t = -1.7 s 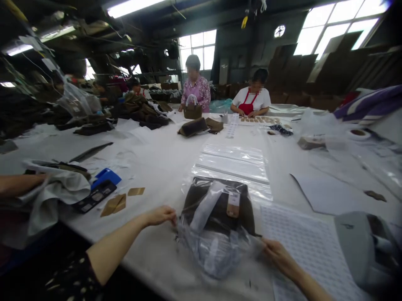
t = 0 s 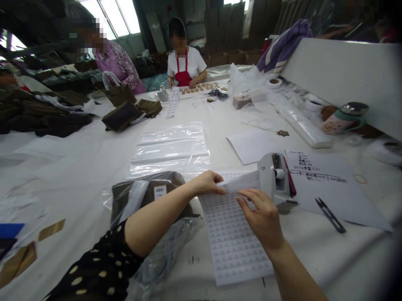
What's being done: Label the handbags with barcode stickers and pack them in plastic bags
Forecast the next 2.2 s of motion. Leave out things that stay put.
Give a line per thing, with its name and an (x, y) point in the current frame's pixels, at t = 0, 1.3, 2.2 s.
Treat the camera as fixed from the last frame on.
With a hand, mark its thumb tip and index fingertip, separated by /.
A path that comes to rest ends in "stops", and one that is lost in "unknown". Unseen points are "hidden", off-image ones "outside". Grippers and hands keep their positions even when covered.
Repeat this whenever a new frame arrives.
dark olive handbag: (146, 199) (146, 199) (147, 214)
sheet of barcode stickers: (237, 226) (175, 245) hidden
left hand: (225, 194)/(222, 190) (151, 235)/(156, 218) (122, 261)/(124, 236)
right hand: (242, 199)/(240, 194) (196, 193)/(201, 192) (115, 196)/(123, 197)

